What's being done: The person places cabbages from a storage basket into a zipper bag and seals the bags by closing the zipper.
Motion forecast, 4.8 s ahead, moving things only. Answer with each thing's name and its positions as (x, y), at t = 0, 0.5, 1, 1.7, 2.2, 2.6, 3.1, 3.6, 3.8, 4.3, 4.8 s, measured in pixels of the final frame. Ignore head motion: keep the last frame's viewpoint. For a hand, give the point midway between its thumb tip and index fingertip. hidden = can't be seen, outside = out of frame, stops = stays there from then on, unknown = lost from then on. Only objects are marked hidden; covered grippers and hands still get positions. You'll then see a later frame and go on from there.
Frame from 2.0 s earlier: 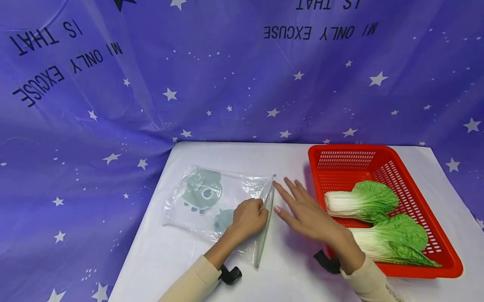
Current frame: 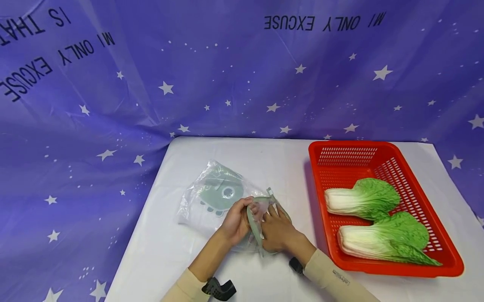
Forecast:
clear zipper bag with green print: (229, 206) (229, 206) (229, 206) (229, 207) (229, 206) (227, 207) (225, 207) (222, 207) (220, 207) (218, 206) (216, 205)
napa cabbage: (386, 239) (386, 239) (386, 239) (383, 237) (368, 225) (335, 225) (308, 223) (288, 226) (282, 229) (269, 231) (259, 227)
right hand: (255, 228) (277, 244) (375, 230) (375, 238) (365, 224) (331, 221) (304, 218) (286, 223) (282, 226) (272, 230) (262, 226)

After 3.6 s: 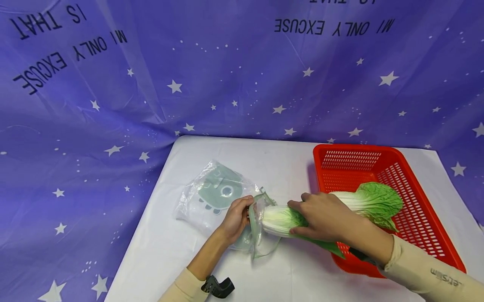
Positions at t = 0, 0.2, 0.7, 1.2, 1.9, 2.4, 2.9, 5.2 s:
clear zipper bag with green print: (227, 206) (225, 205) (223, 204) (222, 203) (219, 197) (214, 190) (211, 192) (262, 160)
napa cabbage: (299, 224) (292, 227) (278, 229) (267, 224) (261, 223) (255, 217) (252, 216) (247, 170)
left hand: (252, 205) (251, 205) (250, 206) (251, 206) (252, 205) (253, 205) (241, 198) (221, 129)
right hand: (291, 223) (287, 226) (276, 230) (266, 225) (264, 216) (262, 212) (272, 202) (304, 129)

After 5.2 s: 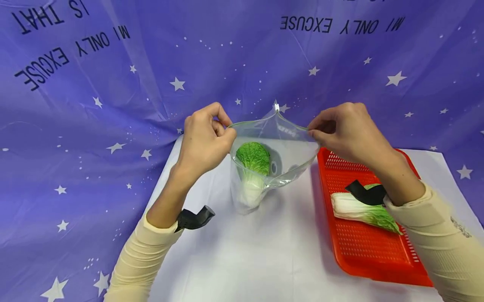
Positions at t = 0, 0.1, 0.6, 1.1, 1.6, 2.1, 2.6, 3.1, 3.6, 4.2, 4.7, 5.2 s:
clear zipper bag with green print: (266, 161) (268, 162) (278, 168) (294, 177) (293, 176) (294, 176) (295, 176) (293, 178) (294, 179) (292, 180) (287, 181) (284, 182)
napa cabbage: (252, 172) (253, 173) (256, 181) (261, 186) (261, 186) (261, 186) (262, 187) stops
napa cabbage: (366, 208) (366, 208) (366, 208) (368, 210) (376, 200) (411, 180) (409, 166) (367, 159) (360, 161) (336, 169) (330, 180) (326, 188)
left hand: (225, 128) (231, 129) (276, 128) (301, 137) (302, 137) (303, 137) (305, 138) (307, 138) (307, 139) (308, 139) (302, 136) (302, 138)
right hand: (310, 130) (313, 131) (344, 159) (358, 211) (375, 200) (416, 180) (413, 166) (370, 162) (355, 162) (327, 164) (329, 172) (333, 177)

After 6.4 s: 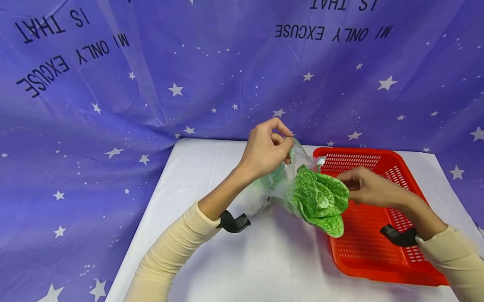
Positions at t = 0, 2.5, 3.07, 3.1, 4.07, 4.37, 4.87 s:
clear zipper bag with green print: (275, 182) (272, 168) (281, 171) (281, 171) (278, 171) (289, 175) (283, 176)
napa cabbage: (261, 185) (251, 176) (250, 178) (250, 179) (252, 192) (269, 202) (265, 200)
napa cabbage: (306, 193) (268, 176) (277, 191) (279, 192) (284, 180) (296, 185) (290, 182)
left hand: (291, 139) (248, 108) (269, 125) (270, 125) (230, 124) (233, 137) (224, 135)
right hand: (334, 197) (313, 123) (312, 120) (313, 120) (352, 161) (357, 149) (359, 141)

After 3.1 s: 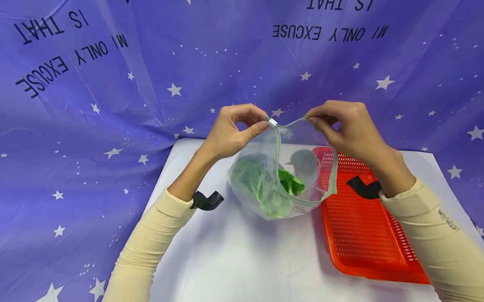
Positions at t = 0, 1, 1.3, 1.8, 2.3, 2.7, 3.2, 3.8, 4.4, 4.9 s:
napa cabbage: (248, 178) (250, 191) (266, 201) (262, 199) stops
napa cabbage: (276, 190) (282, 179) (293, 184) (287, 181) (293, 180) (290, 186) (289, 185) (287, 183) (289, 182) (289, 178)
left hand: (267, 124) (227, 124) (230, 137) (222, 135) (232, 137) (236, 137) (234, 137) (234, 139) (233, 137) (228, 137)
right hand: (310, 120) (348, 160) (354, 148) (355, 140) (304, 132) (245, 136) (240, 139) (239, 142) (247, 140) (263, 139)

